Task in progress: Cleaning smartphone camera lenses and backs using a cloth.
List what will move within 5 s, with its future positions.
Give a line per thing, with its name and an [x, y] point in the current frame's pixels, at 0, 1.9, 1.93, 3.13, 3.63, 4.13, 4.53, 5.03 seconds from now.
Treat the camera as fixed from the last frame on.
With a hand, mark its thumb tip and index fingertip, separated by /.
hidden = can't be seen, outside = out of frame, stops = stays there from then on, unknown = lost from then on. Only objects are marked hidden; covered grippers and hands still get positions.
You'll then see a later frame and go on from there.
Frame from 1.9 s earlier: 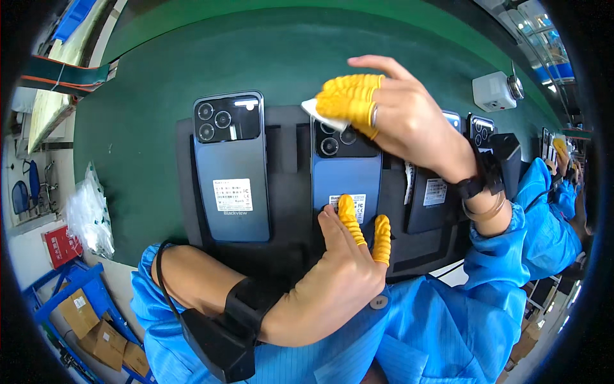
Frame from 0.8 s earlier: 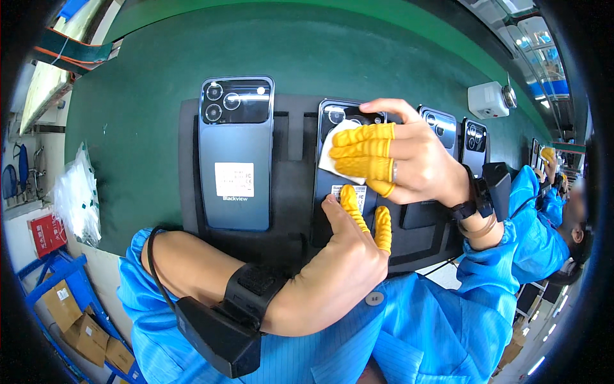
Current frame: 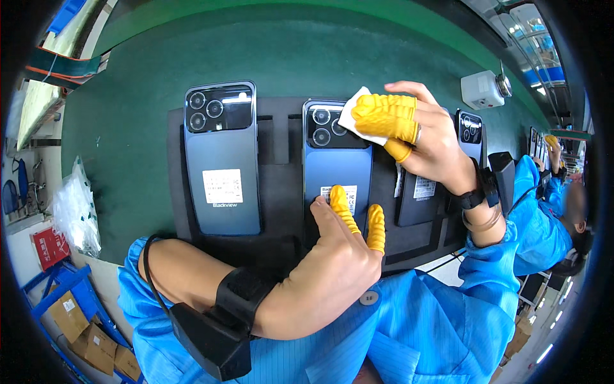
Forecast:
white cleaning cloth: [361, 117] [347, 116] [345, 117] [365, 114] [368, 104] [338, 117] [357, 133] [344, 141]
left hand: [346, 255]/[365, 212] [340, 255]/[365, 210] [340, 255]/[364, 210] [342, 254]/[366, 210] [338, 254]/[364, 211] [342, 254]/[352, 219] [340, 255]/[359, 213] [341, 257]/[361, 213]
right hand: [377, 138]/[364, 123] [371, 139]/[361, 118] [358, 143]/[347, 122] [373, 135]/[365, 119] [381, 125]/[374, 100] [351, 169]/[340, 150] [372, 167]/[363, 150] [355, 176]/[351, 164]

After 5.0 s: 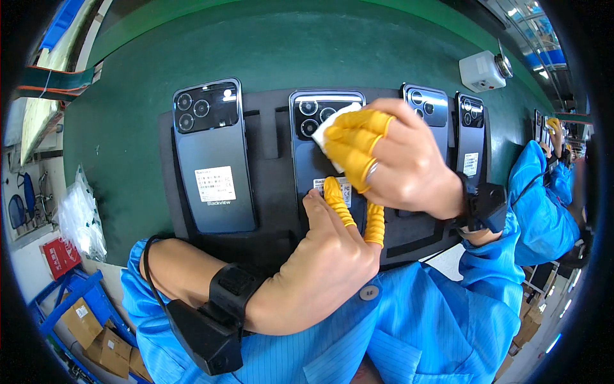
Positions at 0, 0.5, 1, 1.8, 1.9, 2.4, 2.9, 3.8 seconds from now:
white cleaning cloth: [336, 132] [343, 113] [329, 102] [367, 135] [373, 111] [357, 104] [328, 140] [352, 102]
right hand: [350, 167]/[344, 155] [359, 146]/[343, 128] [348, 131]/[337, 114] [377, 154]/[372, 140] [386, 122]/[373, 105] [371, 127]/[362, 107] [359, 179]/[333, 158] [365, 128]/[358, 110]

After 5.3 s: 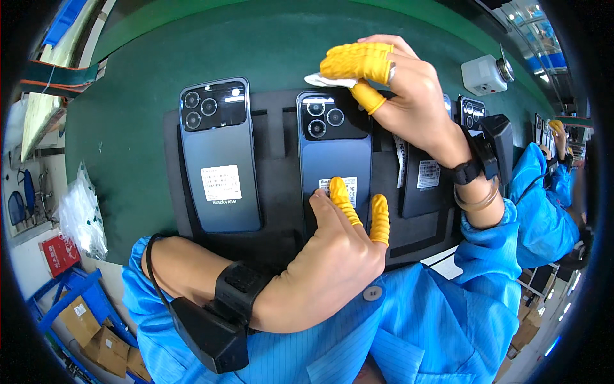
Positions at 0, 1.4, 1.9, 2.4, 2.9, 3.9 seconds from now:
white cleaning cloth: [330, 80] [317, 143] [307, 128] [336, 125] [328, 112] [329, 122]
left hand: [350, 249]/[370, 202] [348, 251]/[347, 224] [349, 250]/[365, 205] [349, 249]/[361, 208] [350, 248]/[352, 217] [347, 247]/[370, 202]
right hand: [343, 88]/[331, 72] [334, 161]/[339, 152] [324, 147]/[320, 143] [350, 139]/[338, 133] [344, 137]/[335, 124] [338, 157]/[336, 140]

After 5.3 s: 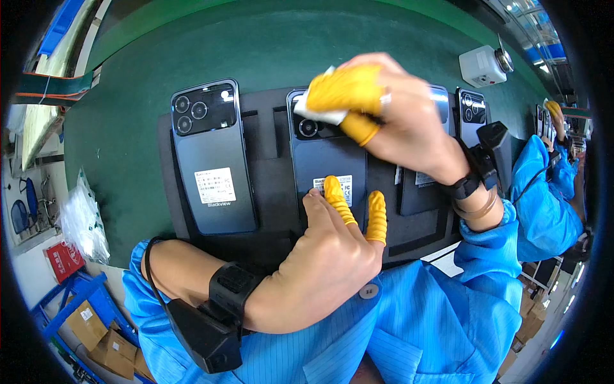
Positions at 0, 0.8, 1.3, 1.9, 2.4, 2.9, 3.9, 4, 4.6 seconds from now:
white cleaning cloth: [319, 100] [334, 138] [376, 85] [368, 146] [335, 94] [364, 115] [341, 100] [344, 100] [361, 124]
left hand: [342, 249]/[365, 201] [339, 250]/[345, 216] [339, 248]/[366, 201] stops
right hand: [334, 113]/[319, 103] [351, 161]/[345, 153] [394, 90]/[379, 78] [376, 154]/[369, 147] [349, 109]/[337, 92] [376, 140]/[373, 125] [356, 119]/[345, 106] [359, 120]/[347, 106] [374, 145]/[362, 129]

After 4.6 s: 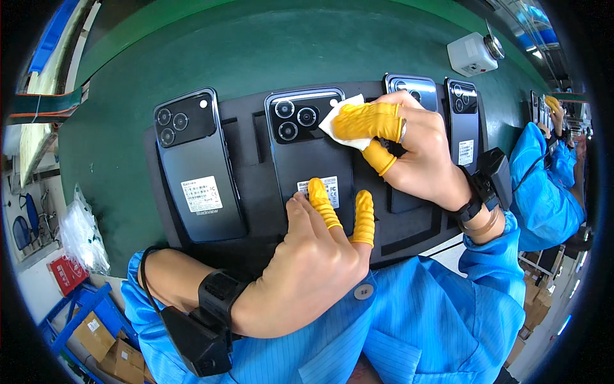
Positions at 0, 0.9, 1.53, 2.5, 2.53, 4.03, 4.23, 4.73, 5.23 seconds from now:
white cleaning cloth: [344, 123] [351, 97] [355, 144] [358, 131] [360, 132] [277, 123] [287, 146] [273, 107] [282, 135]
right hand: [360, 143]/[345, 128] [365, 109]/[350, 98] [371, 149]/[354, 144] [368, 136]/[356, 128] [370, 140]/[357, 132] [294, 143]/[292, 136] [308, 166]/[318, 157] [288, 120]/[277, 117] [299, 155]/[304, 150]

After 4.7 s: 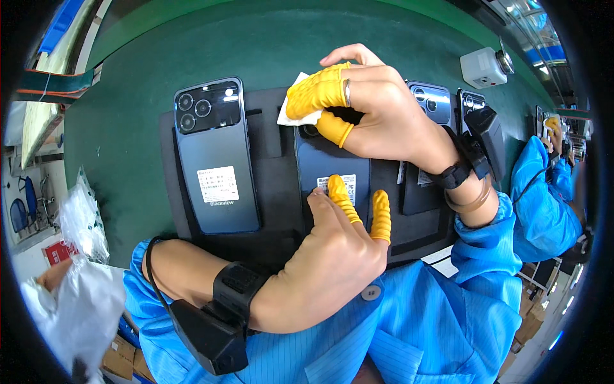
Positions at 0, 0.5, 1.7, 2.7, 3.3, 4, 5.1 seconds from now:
white cleaning cloth: [298, 103] [305, 131] [365, 97] [378, 131] [344, 131] [370, 139] [362, 103]
left hand: [346, 249]/[370, 200] [347, 247]/[371, 200] [346, 248]/[373, 201] [344, 247]/[370, 199] [341, 248]/[350, 215] [345, 246]/[362, 203] [342, 248]/[368, 200]
right hand: [313, 117]/[302, 113] [321, 151]/[325, 147] [379, 105]/[366, 91] [393, 137]/[380, 127] [365, 160]/[362, 151] [384, 154]/[376, 149] [374, 118]/[359, 103]

